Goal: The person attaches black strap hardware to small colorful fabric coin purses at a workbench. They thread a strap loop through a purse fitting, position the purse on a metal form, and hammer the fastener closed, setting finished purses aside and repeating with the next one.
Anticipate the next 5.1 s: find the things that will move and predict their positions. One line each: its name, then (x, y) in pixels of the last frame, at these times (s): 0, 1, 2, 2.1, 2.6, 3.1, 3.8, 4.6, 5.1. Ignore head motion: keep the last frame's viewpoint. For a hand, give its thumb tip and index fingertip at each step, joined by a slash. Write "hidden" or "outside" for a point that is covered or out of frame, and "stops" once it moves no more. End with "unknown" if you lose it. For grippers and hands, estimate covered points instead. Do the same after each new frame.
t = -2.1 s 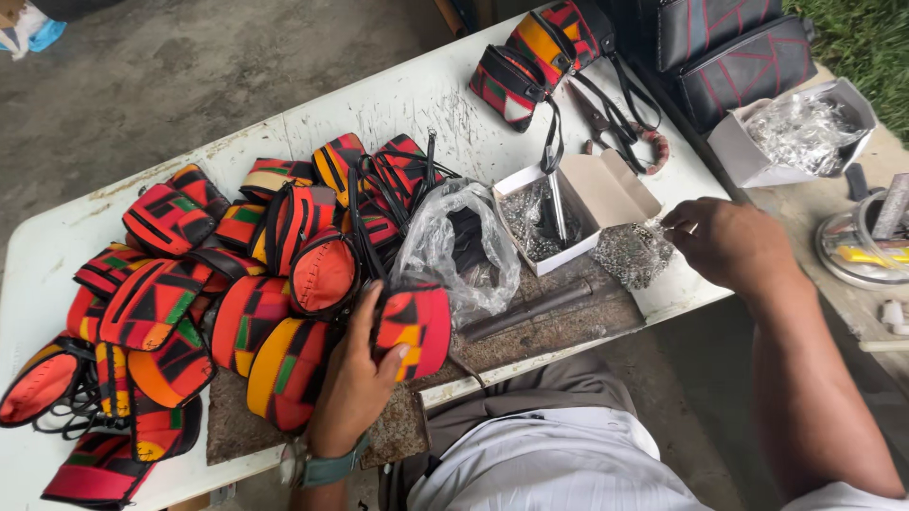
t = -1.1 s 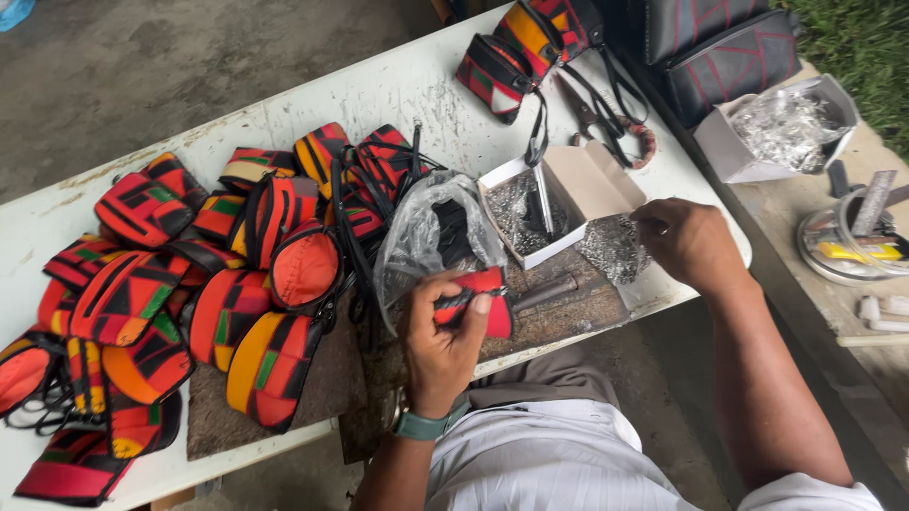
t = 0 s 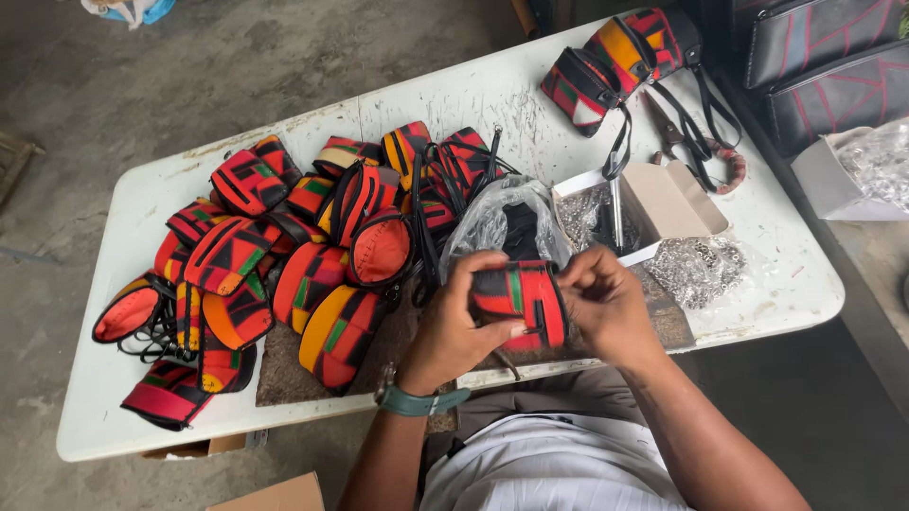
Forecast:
red patterned coin purse: (518, 304) (536, 283) (496, 293) (509, 297) (514, 306) (476, 299) (469, 316) (440, 275) (453, 246)
black wrist strap with metal ring: hidden hidden hidden hidden hidden hidden hidden (485, 156) (483, 99)
left hand: (528, 334)/(504, 259) (545, 293)/(530, 258) (504, 302)/(494, 274) (514, 307)/(504, 278) (519, 311)/(504, 288) (480, 298)/(455, 280) (484, 319)/(445, 283) (489, 142)/(491, 128) (493, 86)/(492, 79)
right hand: (552, 300)/(563, 285) (573, 284)/(598, 265) (705, 243)/(702, 232) (699, 248)/(700, 238) (726, 231)/(726, 227) (529, 292)/(535, 280) (512, 321)/(533, 293) (472, 316)/(474, 287) (483, 277)/(483, 257)

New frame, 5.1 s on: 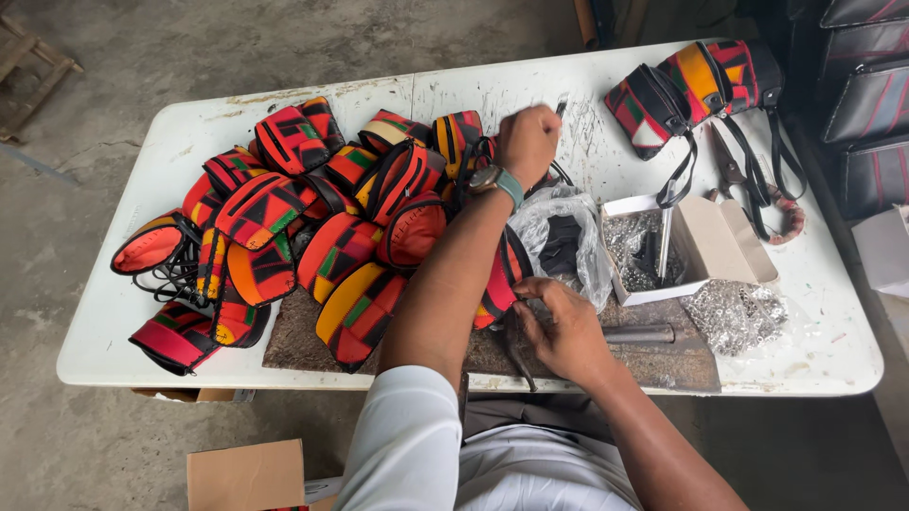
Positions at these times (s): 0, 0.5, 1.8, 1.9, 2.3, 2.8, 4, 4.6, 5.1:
red patterned coin purse: (501, 277) (480, 276) stops
black wrist strap with metal ring: (554, 128) (489, 226) (489, 372) (502, 372) (533, 395) (522, 392) (541, 391) (536, 404) (533, 398)
small black leather tab: hidden hidden (568, 304) (569, 317) (566, 322) (547, 341) (556, 344) (555, 337) (564, 353)
left hand: (567, 117)/(568, 110) (492, 191)/(480, 174) (490, 328)/(493, 315) (506, 325)/(506, 314) (546, 348)/(535, 338) (535, 347)/(529, 319) (542, 351)/(541, 329) (547, 356)/(550, 339) (546, 362)/(544, 347)
right hand: (522, 311)/(527, 293) (556, 326)/(560, 310) (581, 319)/(579, 291) (576, 336)/(573, 311) (582, 324)/(600, 299) (569, 345)/(564, 331) (572, 361)/(572, 350) (566, 353)/(566, 342) (579, 375)/(579, 358)

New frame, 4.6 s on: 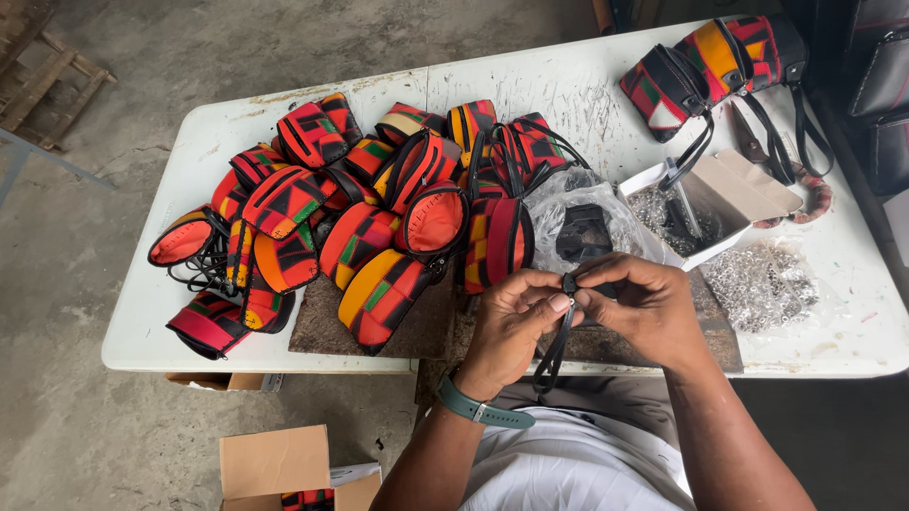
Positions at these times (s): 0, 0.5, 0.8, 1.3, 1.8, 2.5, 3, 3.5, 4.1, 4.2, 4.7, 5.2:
red patterned coin purse: (497, 241) (497, 241) (497, 241) (497, 241) (497, 241) (497, 241) (497, 241) (501, 223) (530, 262) (530, 268) (536, 275) (532, 267)
black wrist strap with metal ring: (554, 348) (551, 341) (553, 350) (574, 375) (556, 369) (555, 357) (561, 347) (586, 329) (544, 363) (554, 373) (534, 401) (538, 395)
small black leather tab: (571, 284) (580, 297) (591, 311) (585, 324) (620, 314) (596, 308) (576, 312) (614, 311) (564, 278) (558, 279) (544, 308) (545, 311)
left hand: (564, 304)/(567, 287) (563, 307)/(560, 293) (573, 326)/(573, 309) (577, 339)/(573, 328) (588, 330)/(584, 317) (579, 319)/(566, 281) (576, 320)/(561, 286) (532, 279)/(535, 270) (512, 265)/(519, 273) (516, 282)/(521, 281) (537, 321)/(540, 310) (538, 304)/(543, 295)
right hand: (582, 298)/(582, 287) (595, 316)/(595, 300) (595, 328)/(600, 319) (591, 336)/(596, 330) (614, 328)/(633, 300) (607, 324)/(622, 294) (591, 347)/(593, 308) (621, 319)/(617, 308) (577, 286)/(575, 281) (568, 288)/(568, 280) (556, 316)/(579, 316) (566, 320)/(576, 305)

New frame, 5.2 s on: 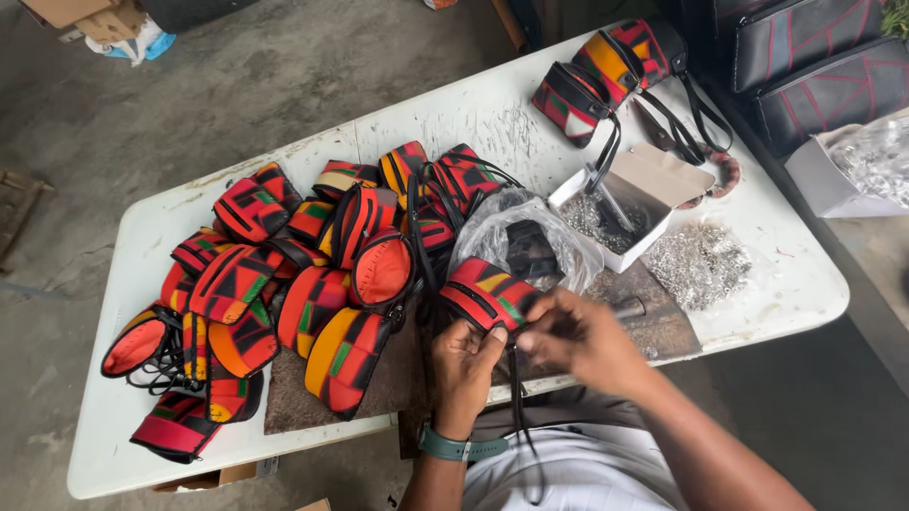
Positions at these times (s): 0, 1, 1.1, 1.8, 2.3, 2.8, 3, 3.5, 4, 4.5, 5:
red patterned coin purse: (490, 295) (469, 291) (477, 298) (481, 307) (506, 280) (506, 290) (492, 283) (498, 285) (482, 308) (477, 316) (504, 336)
black wrist strap with metal ring: (521, 423) (484, 405) (513, 407) (465, 400) (525, 391) (525, 393) (505, 394) (516, 412) (563, 423) (550, 420) (583, 464)
small black leather tab: (510, 336) (477, 324) (485, 320) (469, 318) (510, 300) (506, 307) (493, 310) (515, 334) (533, 348) (535, 366) (534, 346)
left hand: (502, 331)/(505, 320) (471, 310)/(474, 301) (475, 313)/(480, 310) (462, 307)/(474, 297) (504, 285)/(505, 289) (498, 296)/(502, 289) (488, 297)/(492, 286) (510, 319)/(513, 312) (523, 346)/(519, 346) (529, 370)/(527, 360) (520, 349)/(526, 344)
right hand: (531, 341)/(537, 324) (610, 211)/(622, 221) (611, 218)/(618, 226) (617, 213)/(621, 205) (539, 333)/(540, 331) (532, 330)/(532, 327) (550, 325)/(545, 316) (547, 350)/(549, 338) (545, 341)/(569, 302) (549, 358)/(541, 312) (547, 360)/(544, 312)

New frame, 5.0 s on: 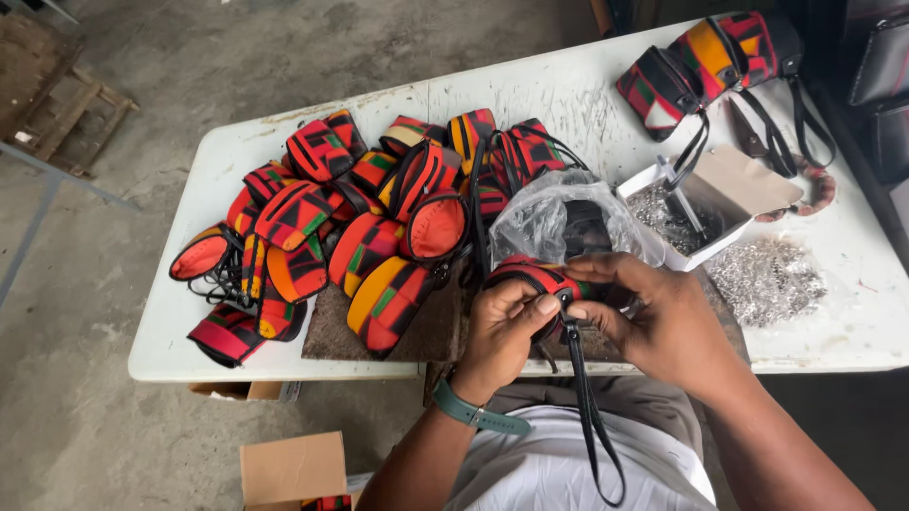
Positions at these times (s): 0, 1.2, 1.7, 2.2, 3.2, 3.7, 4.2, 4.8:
red patterned coin purse: (540, 284) (527, 366) (483, 476) (478, 481) (443, 442) (449, 440) (454, 463) (459, 468)
black wrist strap with metal ring: (591, 414) (440, 460) (374, 510) (400, 463) (375, 425) (364, 409) (365, 420) (368, 425)
small black leather tab: (565, 301) (504, 376) (474, 488) (484, 466) hidden hidden hidden hidden
metal claw hammer: (596, 334) (596, 334) (596, 334) (596, 334) (596, 334) (596, 334) (584, 344) (519, 351)
metal rivet setting punch: hidden (421, 339) (421, 339) (438, 304) (346, 477) (401, 436) (426, 452) (436, 454)
left hand: (551, 303)/(557, 300) (514, 354)/(529, 355) (492, 468)/(491, 471) (471, 321)/(462, 307) (399, 449)/(388, 422) (443, 423)/(432, 408) (455, 442)/(443, 420) (460, 450)/(457, 427)
right hand: (576, 314)/(582, 270) (575, 411)/(531, 379) outside outside (476, 468)/(440, 448) (471, 467)/(439, 447) (563, 372)/(569, 347) (543, 387)/(541, 369)

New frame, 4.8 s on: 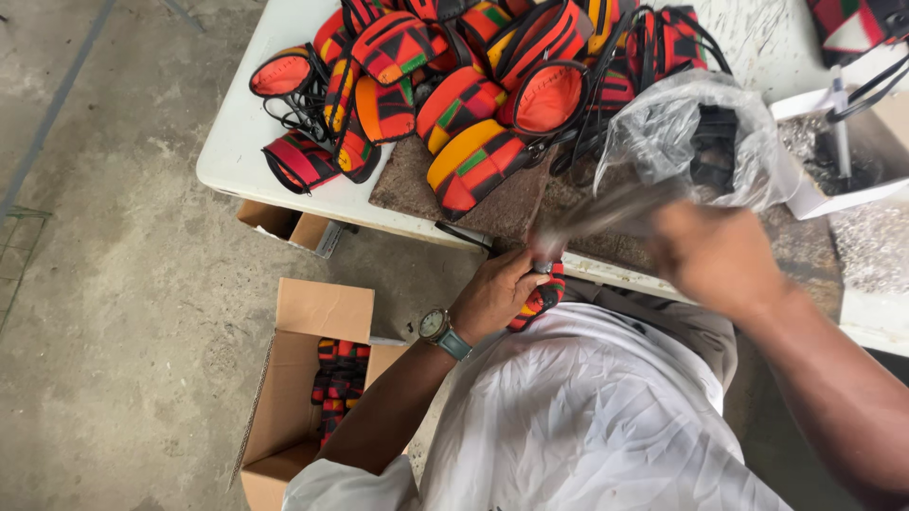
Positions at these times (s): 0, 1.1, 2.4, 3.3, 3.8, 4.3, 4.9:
red patterned coin purse: (538, 295) (535, 272) (632, 205) (718, 132) (694, 130) (693, 129) (703, 132)
black wrist strap with metal ring: (462, 236) (463, 213) hidden (728, 83) (722, 44) (717, 55) (691, 55)
small black leather tab: hidden hidden hidden (723, 111) (709, 115) (703, 116) (687, 122)
metal claw hammer: (625, 210) (683, 205) (769, 97) stops
metal rivet setting punch: (541, 261) (513, 229) (522, 136) (568, 142) stops
left hand: (544, 280)/(547, 260) (526, 239)/(523, 231) (523, 34)/(513, 68) (686, 148)/(690, 145) (684, 145)/(690, 137) (686, 140)/(683, 144) (679, 137)/(673, 141)
right hand: (650, 240)/(660, 220) (679, 230)/(682, 197) (665, 225)/(675, 192) (732, 138)/(766, 104) (711, 148)/(719, 120) (699, 151)/(718, 127) (803, 113)/(805, 129)

